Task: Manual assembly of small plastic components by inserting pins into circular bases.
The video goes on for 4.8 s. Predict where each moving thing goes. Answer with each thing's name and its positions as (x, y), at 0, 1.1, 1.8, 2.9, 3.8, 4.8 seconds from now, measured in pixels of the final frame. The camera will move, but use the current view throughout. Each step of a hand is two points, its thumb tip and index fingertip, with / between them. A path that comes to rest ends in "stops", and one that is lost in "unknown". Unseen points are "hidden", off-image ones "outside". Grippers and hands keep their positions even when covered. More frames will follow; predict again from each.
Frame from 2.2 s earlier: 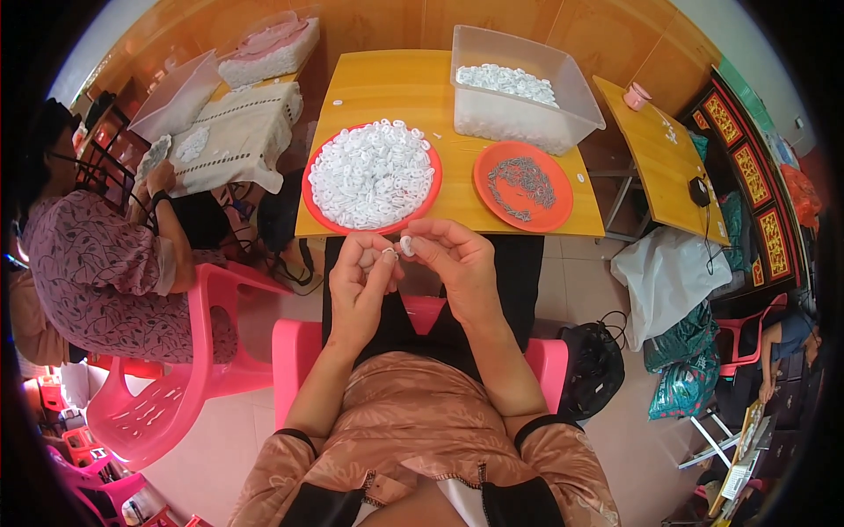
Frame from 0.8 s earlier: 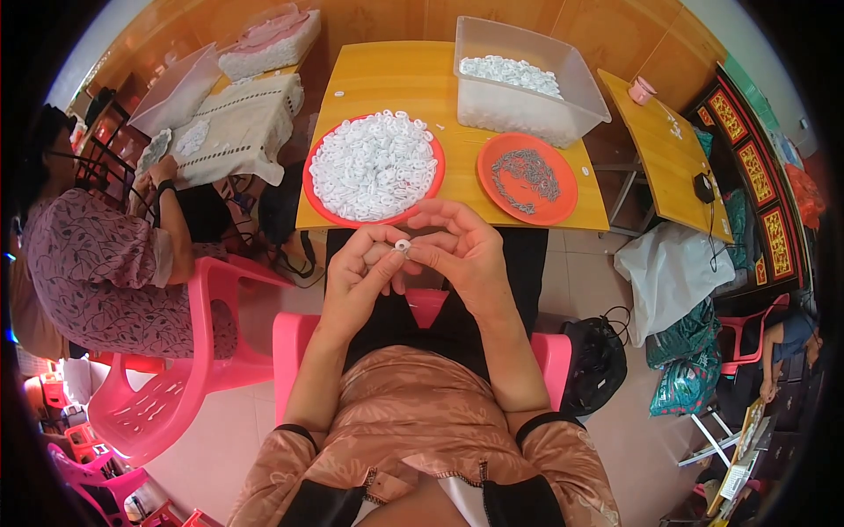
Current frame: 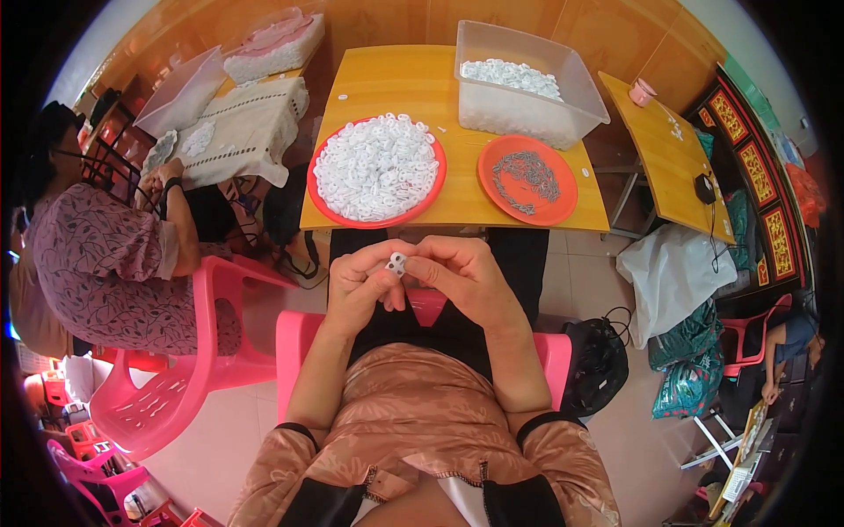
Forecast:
white round plastic base: (397, 263) (386, 248) (390, 259) (414, 239) (428, 185) hidden
left hand: (401, 268)/(412, 245) (377, 251)/(399, 232) (376, 252)/(409, 238) (407, 244)/(429, 228) (353, 220)/(375, 232) (391, 238)/(385, 227)
right hand: (415, 263)/(406, 267) (393, 263)/(405, 250) (390, 272)/(408, 268) (426, 238)/(414, 261) (445, 175)/(452, 206) (412, 189)/(418, 186)

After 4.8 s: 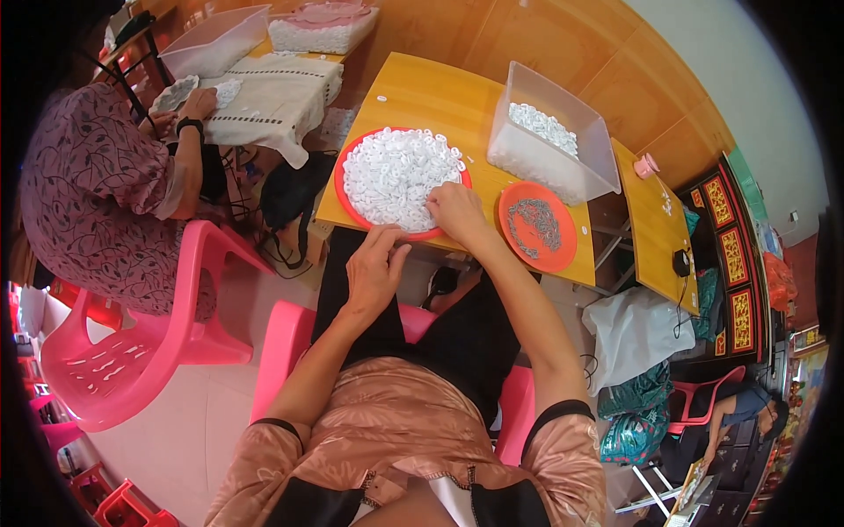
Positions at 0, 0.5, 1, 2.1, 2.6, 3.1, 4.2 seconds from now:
right hand: (430, 206)/(436, 205) (476, 218)/(482, 218) (447, 197)/(447, 193) (473, 189)/(475, 190) (470, 200)/(475, 202) (430, 200)/(438, 194) (439, 194)/(438, 190)

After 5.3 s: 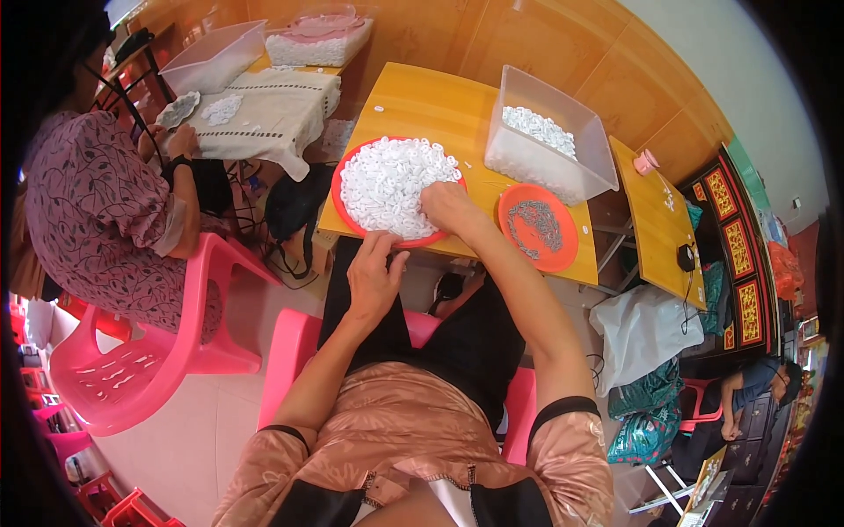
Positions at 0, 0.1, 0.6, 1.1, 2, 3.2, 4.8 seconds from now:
right hand: (430, 204)/(435, 204) (430, 202)/(434, 201) (424, 202)/(428, 202) (423, 201)/(427, 202) (446, 195)/(454, 197) (476, 192)/(480, 198) (421, 200)/(421, 192)

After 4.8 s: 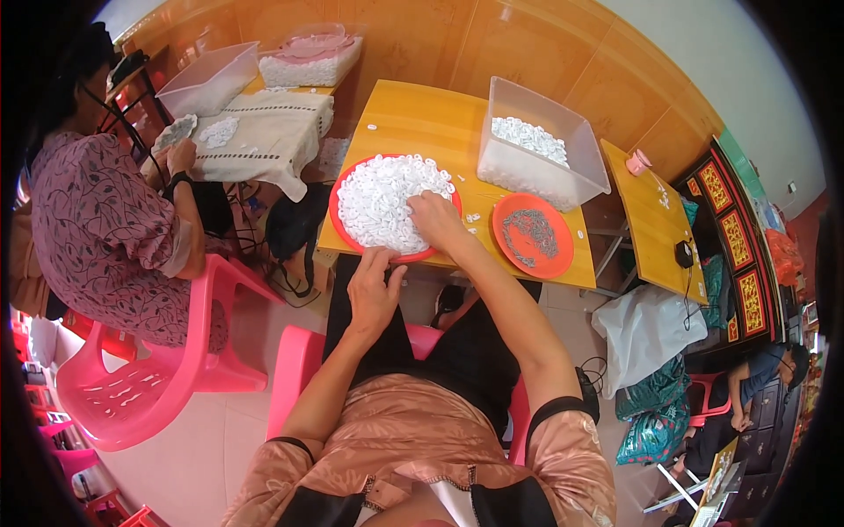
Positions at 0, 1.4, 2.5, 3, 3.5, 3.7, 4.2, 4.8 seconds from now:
small white plastic insert: hidden hidden hidden hidden hidden (431, 213) (435, 283) (420, 271)
left hand: (406, 270)/(400, 257) (404, 269)/(399, 256) (396, 264)/(389, 260) (398, 266)/(390, 260) (400, 265)/(392, 258) (403, 263)/(394, 251) (433, 290)/(438, 274) (425, 272)/(432, 268)
right hand: (418, 215)/(417, 207) (482, 207)/(483, 210) (421, 224)/(422, 221) (419, 221)/(422, 221) (428, 206)/(426, 204) (443, 221)/(437, 219) (444, 282)/(430, 261) (541, 238)/(542, 237)

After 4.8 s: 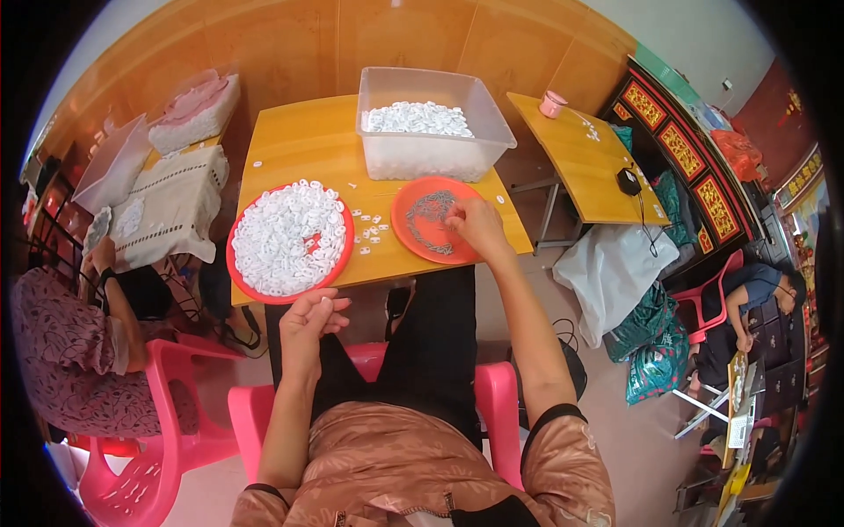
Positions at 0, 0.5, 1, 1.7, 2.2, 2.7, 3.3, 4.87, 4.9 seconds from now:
left hand: (330, 300)/(337, 293) (351, 310)/(360, 308) (348, 306)/(355, 302) (337, 306)/(343, 305) (325, 306)/(332, 312) (324, 302)/(334, 309) (307, 299)/(324, 316) (317, 303)/(320, 297) (317, 304)/(320, 298)
right hand: (453, 219)/(455, 218) (447, 229)/(449, 226) (404, 252)/(409, 248) (351, 315)/(360, 306) (343, 316)/(342, 312) (432, 228)/(438, 229) (330, 307)/(324, 298) (340, 308)/(336, 293) (340, 308)/(336, 293)

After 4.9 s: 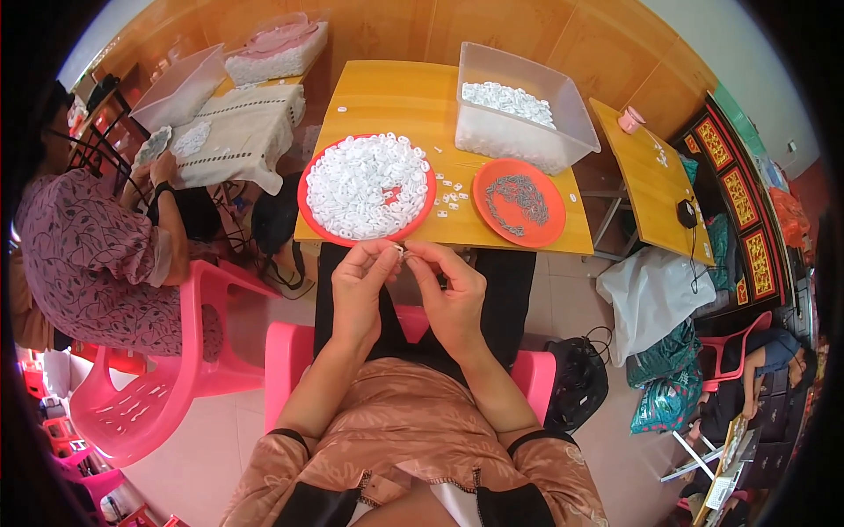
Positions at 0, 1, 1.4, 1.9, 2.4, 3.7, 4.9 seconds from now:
small white plastic insert: (398, 248) (407, 254) (400, 249) (409, 254) (345, 231) (390, 243) (390, 243)
left hand: (395, 252)/(398, 247) (405, 257)/(404, 253) (398, 252)/(398, 247) (408, 258)/(408, 255) (348, 231)/(353, 229) (385, 242)/(392, 243) (387, 246)/(388, 245)
right hand: (420, 260)/(420, 245) (420, 263)/(434, 256) (419, 260)/(420, 252) (424, 262)/(424, 256) (395, 196)/(396, 190) (409, 234)/(401, 226) (423, 244)/(419, 230)

